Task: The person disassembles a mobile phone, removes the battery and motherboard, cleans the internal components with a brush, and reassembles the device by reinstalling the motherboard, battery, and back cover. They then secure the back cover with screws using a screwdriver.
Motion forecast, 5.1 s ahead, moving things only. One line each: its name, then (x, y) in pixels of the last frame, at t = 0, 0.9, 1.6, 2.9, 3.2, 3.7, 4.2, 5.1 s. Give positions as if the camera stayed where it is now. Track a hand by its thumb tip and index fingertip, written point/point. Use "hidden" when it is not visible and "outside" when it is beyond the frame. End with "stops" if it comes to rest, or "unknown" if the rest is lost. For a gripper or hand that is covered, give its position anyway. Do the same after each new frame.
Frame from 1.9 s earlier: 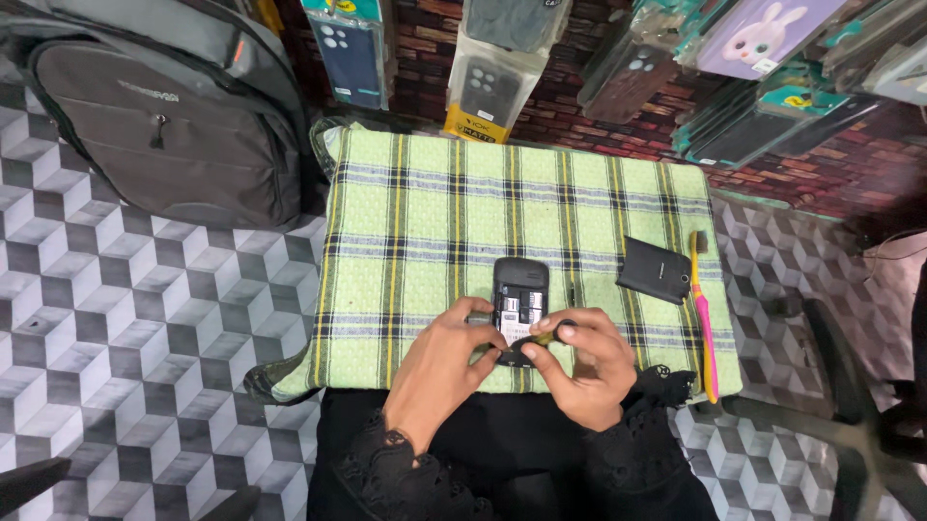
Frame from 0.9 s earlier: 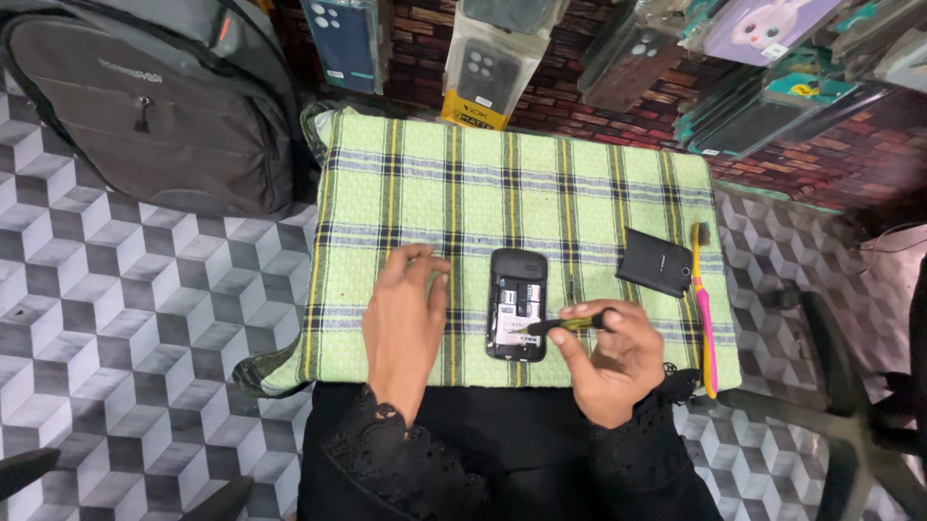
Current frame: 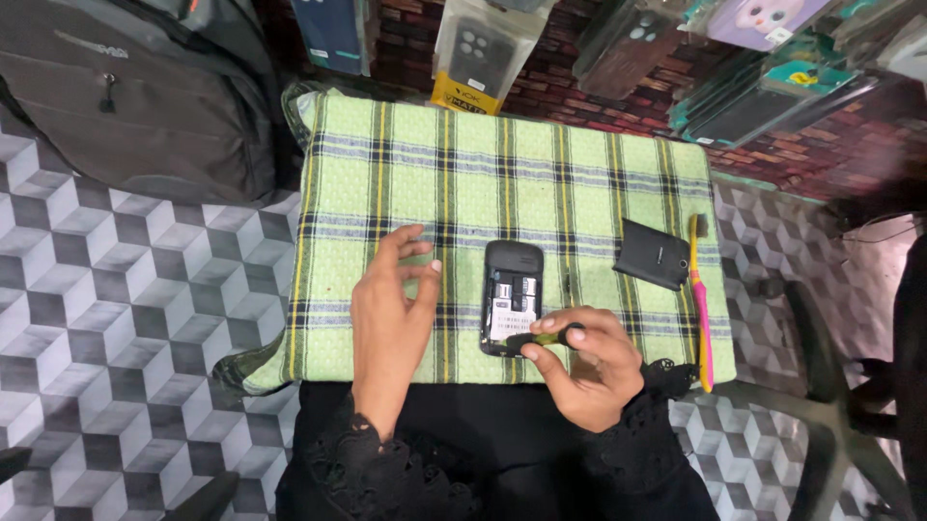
left hand: (432, 264)/(416, 226) (430, 264)/(415, 230) (439, 268)/(440, 253) (447, 272)/(447, 258) (443, 267)/(444, 256) (443, 269)/(446, 256) (463, 288)/(455, 265) (468, 322)/(465, 301)
right hand: (529, 352)/(571, 328) (531, 350)/(575, 330) (537, 351)/(572, 327) (539, 347)/(574, 325) (544, 345)/(579, 329) (519, 354)/(568, 328) (550, 337)/(588, 315) (534, 342)/(577, 318)

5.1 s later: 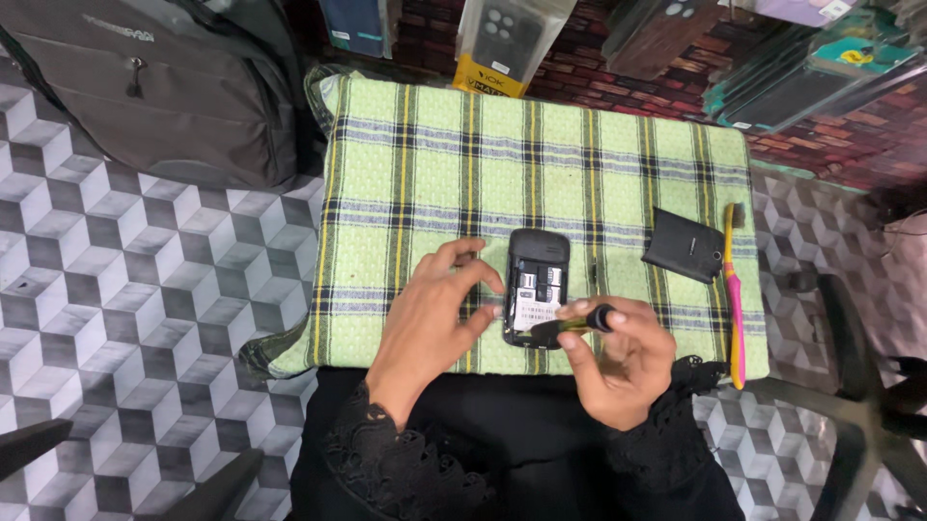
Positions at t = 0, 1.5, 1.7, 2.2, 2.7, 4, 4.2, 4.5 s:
black and green screwdriver: (568, 326) (622, 316) (613, 316) (563, 333) (557, 337) stops
left hand: (495, 312)/(493, 291) (452, 261)/(460, 247) (448, 267)/(463, 248) (449, 257)/(452, 235) stops
right hand: (563, 335)/(612, 312) (620, 323)/(704, 321) (606, 325)/(681, 318) (557, 346)/(606, 322) (549, 353)/(588, 326) (565, 346)/(599, 328) (550, 351)/(592, 342) (560, 351)/(594, 338)

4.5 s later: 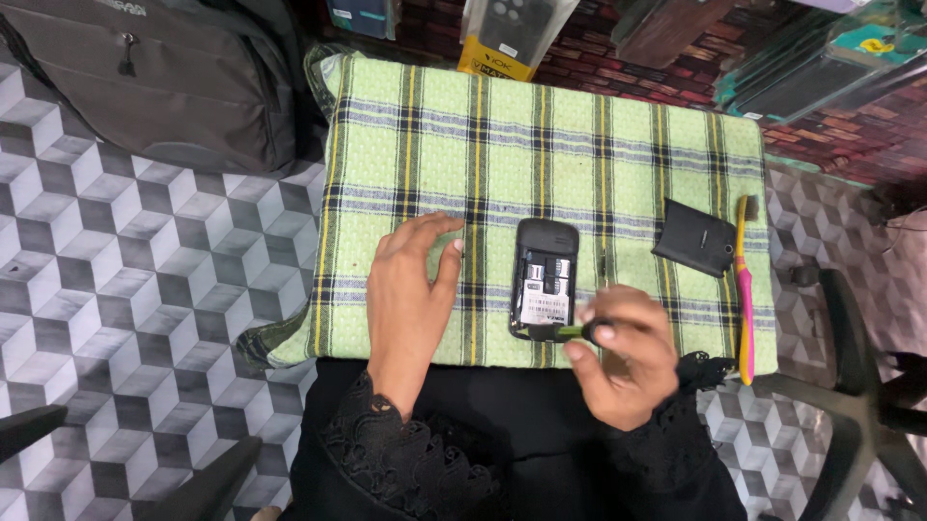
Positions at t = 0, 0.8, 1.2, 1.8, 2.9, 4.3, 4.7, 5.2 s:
black and green screwdriver: (565, 331) (570, 325) (572, 321) (570, 330) (567, 323) (628, 326) (628, 325) (655, 265)
left hand: (453, 244)/(455, 221) (453, 244)/(455, 222) (457, 247)/(458, 223) (517, 330)/(498, 224) (517, 331)/(493, 225) (527, 340)/(532, 320) (518, 323)/(520, 311) (465, 255)/(479, 242)
right hand: (567, 344)/(603, 332) (574, 332)/(607, 315) (571, 337)/(612, 314) (567, 337)/(612, 314) (550, 347)/(605, 318) (611, 330)/(706, 337) (614, 326)/(711, 335) (649, 251)/(703, 224)

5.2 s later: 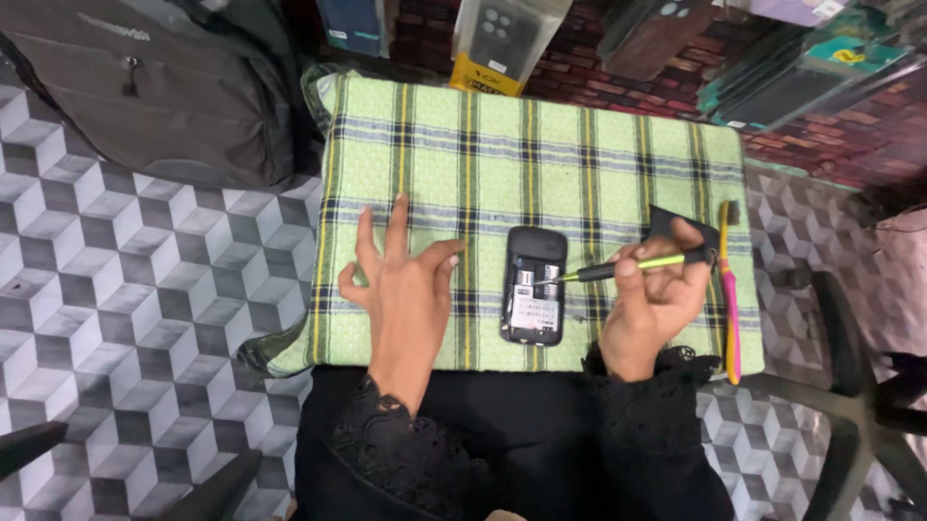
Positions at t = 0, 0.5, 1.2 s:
black and green screwdriver: (630, 266) (678, 256) (575, 262)
left hand: (449, 262)/(462, 249) (445, 241)/(445, 234) (516, 249)/(495, 213)
right hand: (624, 253)/(674, 227) (668, 237)/(677, 234) (549, 261)/(561, 222)

